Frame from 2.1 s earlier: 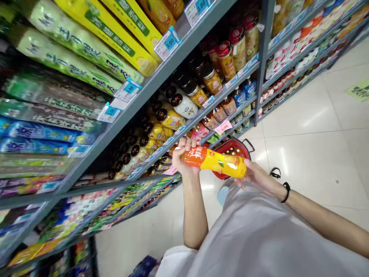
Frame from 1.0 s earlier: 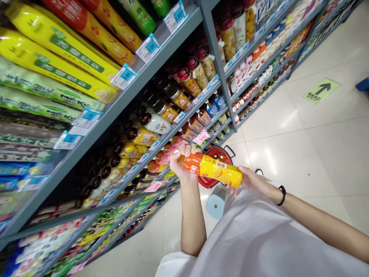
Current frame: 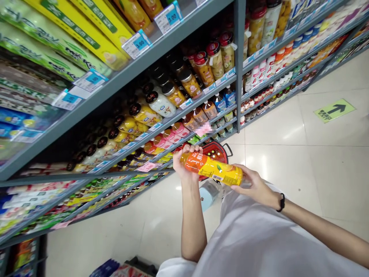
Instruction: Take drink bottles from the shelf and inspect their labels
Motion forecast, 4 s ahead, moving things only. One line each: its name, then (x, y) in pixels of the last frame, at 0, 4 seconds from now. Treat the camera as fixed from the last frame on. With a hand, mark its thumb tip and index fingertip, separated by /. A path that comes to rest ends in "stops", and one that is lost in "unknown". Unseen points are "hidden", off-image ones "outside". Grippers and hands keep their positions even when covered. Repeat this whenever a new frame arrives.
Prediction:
orange juice bottle with white cap: (210, 168) (167, 169)
right hand: (230, 187)/(230, 166) (167, 69)/(171, 75)

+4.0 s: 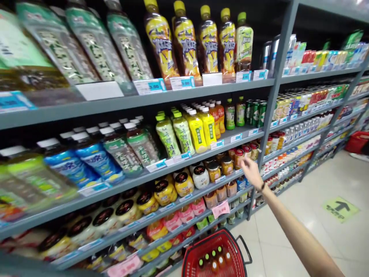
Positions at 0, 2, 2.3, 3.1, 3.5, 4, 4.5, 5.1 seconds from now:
orange juice bottle with white cap: (220, 118) (257, 221) (265, 220) outside outside outside outside outside
right hand: (240, 162)/(238, 164) (267, 232)/(257, 227) (280, 230)/(269, 231) outside outside unknown

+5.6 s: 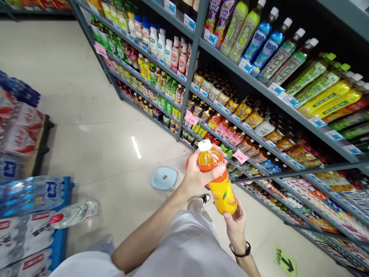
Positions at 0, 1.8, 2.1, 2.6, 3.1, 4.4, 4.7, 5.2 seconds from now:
orange juice bottle with white cap: (218, 179) (211, 172) (200, 175) (187, 176) (201, 187) (253, 192) (273, 200) (287, 206)
left hand: (227, 170)/(219, 152) (201, 165)/(204, 146) (181, 149)/(188, 150) (170, 147)/(177, 148) (195, 154)/(201, 156) (244, 152)/(257, 168) (266, 163)/(281, 181) (277, 177)/(298, 189)
right hand: (222, 213)/(227, 193) (234, 200)/(236, 182) (213, 203)/(227, 192) (213, 199)/(189, 215) (220, 203)/(202, 226) (266, 222)/(252, 204) (283, 228)/(267, 222) (287, 232)/(290, 217)

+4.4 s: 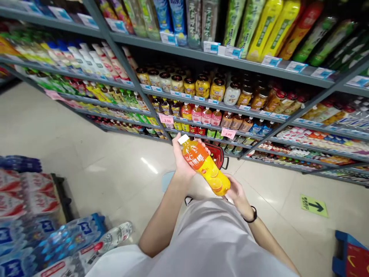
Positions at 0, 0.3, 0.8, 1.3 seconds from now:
orange juice bottle with white cap: (205, 166) (231, 165) (254, 163) (255, 174)
left hand: (179, 132)/(196, 142) (210, 132)/(230, 143) (232, 141)/(256, 143) (231, 151)/(254, 154)
right hand: (226, 189)/(219, 176) (250, 186)/(237, 186) (263, 186)/(267, 171) (274, 186)/(260, 186)

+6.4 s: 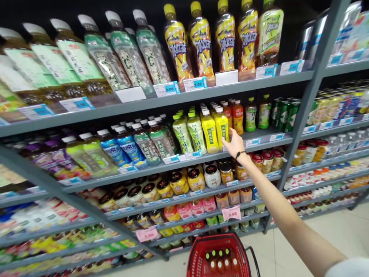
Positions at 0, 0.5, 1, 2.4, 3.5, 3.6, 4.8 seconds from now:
yellow lemon drink bottle: (222, 129) (240, 117) (208, 226) outside outside outside outside
right hand: (222, 138)/(227, 129) (225, 128)/(234, 121) (200, 247)/(205, 232) outside outside outside outside

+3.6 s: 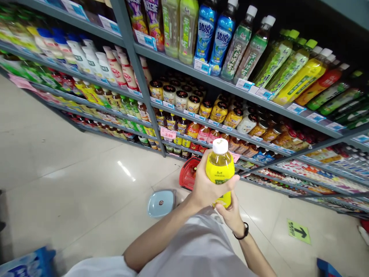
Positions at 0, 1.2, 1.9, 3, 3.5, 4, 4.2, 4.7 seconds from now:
yellow lemon drink bottle: (220, 174) (231, 183) (253, 192) (313, 235) (337, 242) (348, 248) (344, 248) (340, 248)
left hand: (240, 180)/(224, 158) (246, 195)/(228, 170) (276, 193)/(259, 176) (338, 237)/(320, 218) outside/(330, 213) outside/(352, 218) outside/(363, 231) outside/(349, 217)
right hand: (215, 204)/(220, 189) (222, 214)/(217, 202) (259, 212)/(235, 221) (313, 267)/(300, 243) (357, 276)/(312, 255) outside/(318, 250) outside/(315, 246) outside/(314, 245)

